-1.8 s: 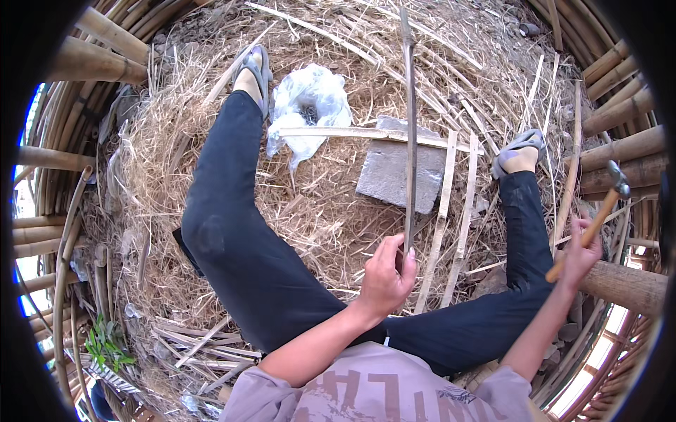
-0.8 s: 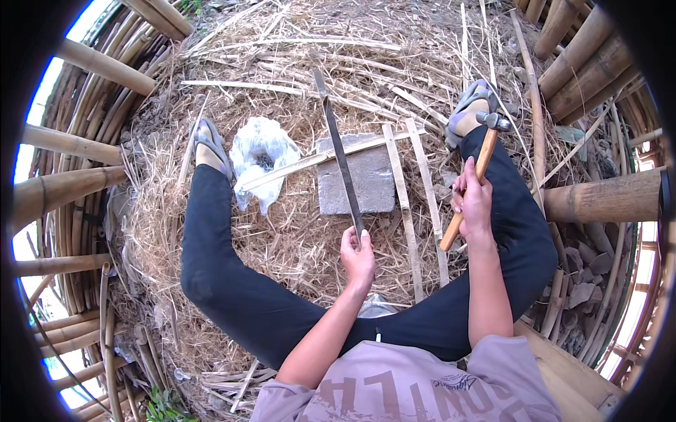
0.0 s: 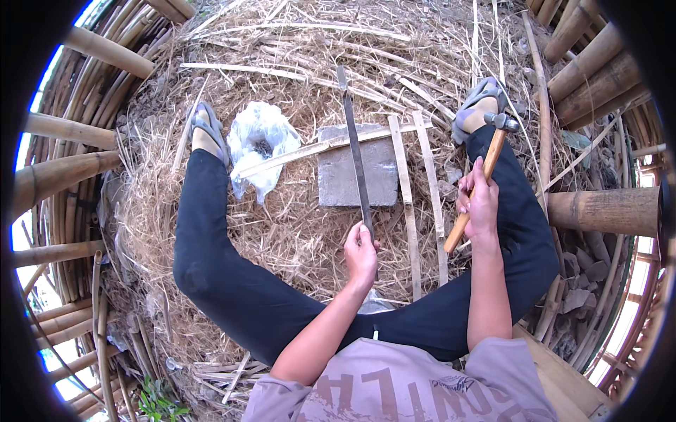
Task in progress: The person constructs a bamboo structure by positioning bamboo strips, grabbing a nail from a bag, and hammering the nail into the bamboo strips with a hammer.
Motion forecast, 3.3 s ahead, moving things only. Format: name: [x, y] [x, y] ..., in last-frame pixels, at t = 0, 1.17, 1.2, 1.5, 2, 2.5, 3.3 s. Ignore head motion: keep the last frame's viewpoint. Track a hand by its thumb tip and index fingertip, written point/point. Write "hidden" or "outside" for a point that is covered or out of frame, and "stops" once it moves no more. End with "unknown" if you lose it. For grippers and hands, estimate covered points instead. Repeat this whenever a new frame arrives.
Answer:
dark bamboo strip: [357, 156] [366, 160] [366, 161] [360, 182] [355, 184] [349, 177] [350, 149]
left hand: [364, 225]/[366, 221] [378, 229]/[376, 225] [378, 229]/[376, 225] [368, 225]/[372, 219] [362, 223]/[368, 219] stops
right hand: [482, 159]/[473, 185] [483, 158]/[472, 182] [483, 158]/[472, 182] [480, 158]/[470, 181] [480, 157]/[471, 182] [483, 159]/[471, 182] [498, 161]/[480, 181]

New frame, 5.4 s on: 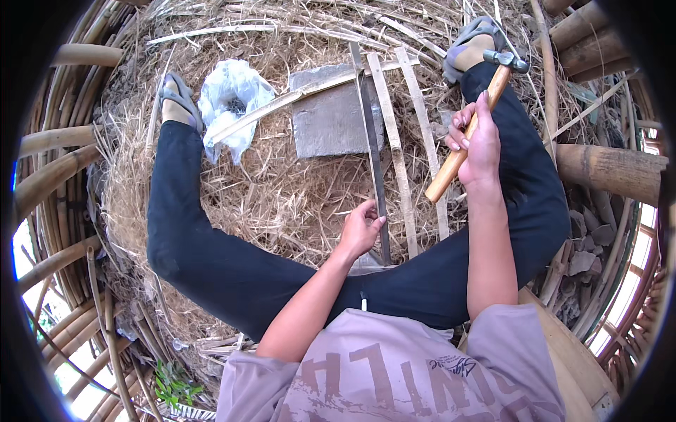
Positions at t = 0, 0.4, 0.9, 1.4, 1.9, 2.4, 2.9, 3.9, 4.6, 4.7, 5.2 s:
hammer with wooden handle: [476, 122] [473, 122] [467, 124] [461, 123] [454, 107] [429, 94] stops
left hand: [383, 217]/[380, 209] [389, 221]/[388, 216] [396, 220]/[390, 215] [374, 151]/[364, 160] [383, 164]/[384, 171] [384, 172]/[385, 179] [379, 174]/[382, 181] [373, 169]/[377, 177] stops
right hand: [488, 94]/[470, 118] [482, 94]/[465, 119] [478, 95]/[461, 119] [464, 98]/[452, 125] [433, 98]/[440, 98] [410, 97]/[421, 93] stops

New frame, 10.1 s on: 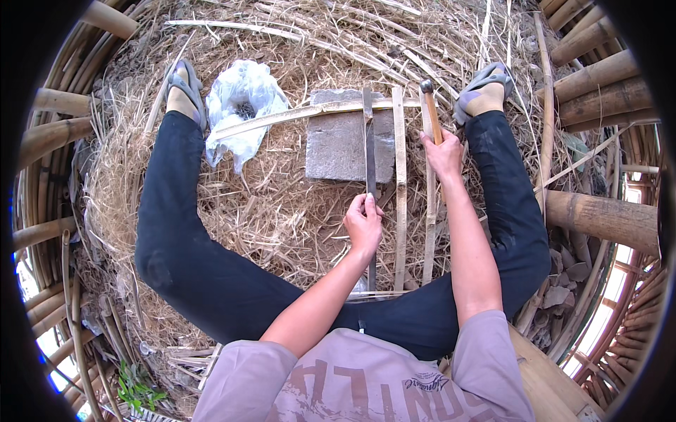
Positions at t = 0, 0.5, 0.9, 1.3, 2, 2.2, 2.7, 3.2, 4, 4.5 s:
hammer with wooden handle: [437, 137] [439, 139] [438, 138] [442, 143] [519, 170] [516, 167] [519, 175] [520, 171] [509, 166] [506, 166]
left hand: [370, 195]/[375, 201] [370, 195]/[375, 201] [368, 195]/[374, 201] [367, 195]/[372, 201] [367, 193]/[373, 200] [367, 192]/[372, 198] [314, 160]/[313, 158] [232, 110]/[228, 106] [246, 122]/[236, 120] [239, 117]/[236, 116]
right hand: [422, 134]/[431, 127] [419, 136]/[430, 133] [419, 135]/[430, 135] [428, 138]/[437, 136] [509, 154]/[503, 152] [506, 153]/[499, 152] [512, 153]/[500, 151] [513, 159]/[501, 155] [501, 155]/[491, 152] [500, 154]/[490, 152]

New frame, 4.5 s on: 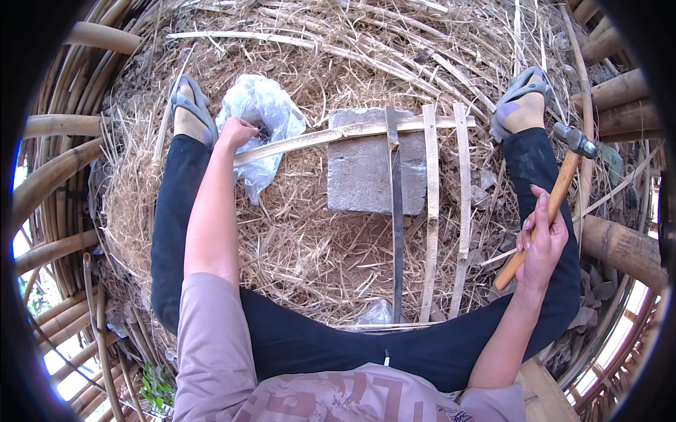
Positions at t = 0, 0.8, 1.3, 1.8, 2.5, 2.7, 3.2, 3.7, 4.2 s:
hammer with wooden handle: [549, 209] [529, 201] [522, 202] [519, 202] [515, 202] [516, 202] [513, 202] [516, 204] [503, 201]
small metal nail: hidden hidden hidden hidden hidden [252, 123] [326, 53] [385, 57] [395, 106]
left hand: [256, 133]/[253, 131] [250, 125]/[248, 126] [250, 127]/[247, 127] [251, 128]/[248, 120] [251, 124]/[251, 122] [251, 121]/[251, 120] [315, 50]/[314, 47] [376, 55]/[379, 47] [398, 110]/[392, 100]
right hand: [544, 195]/[532, 188] [531, 193]/[514, 187] [515, 193]/[503, 189] [509, 194]/[500, 189] [506, 194]/[498, 187] [505, 193]/[497, 187] [504, 195]/[497, 188] [505, 196]/[499, 190] [493, 193]/[487, 190]

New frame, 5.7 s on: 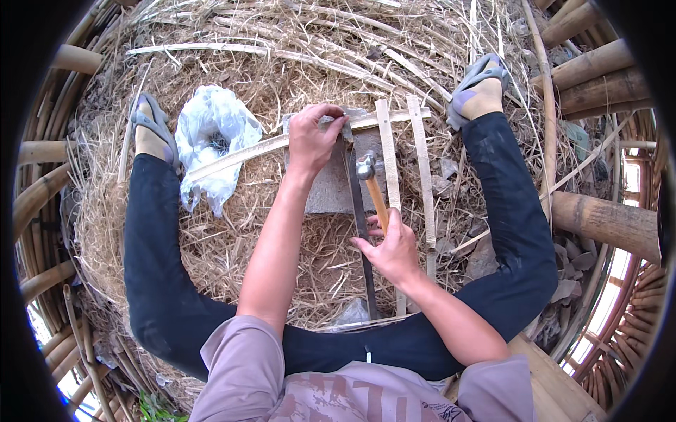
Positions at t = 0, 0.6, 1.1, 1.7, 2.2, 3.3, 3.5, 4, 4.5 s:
right hand: [356, 240]/[379, 219] [358, 238]/[375, 226] [360, 237]/[376, 225] [359, 238]/[375, 225] [359, 238]/[375, 223] [359, 238]/[375, 225] [360, 238]/[376, 225] [361, 233]/[376, 226] [369, 221]/[383, 224]

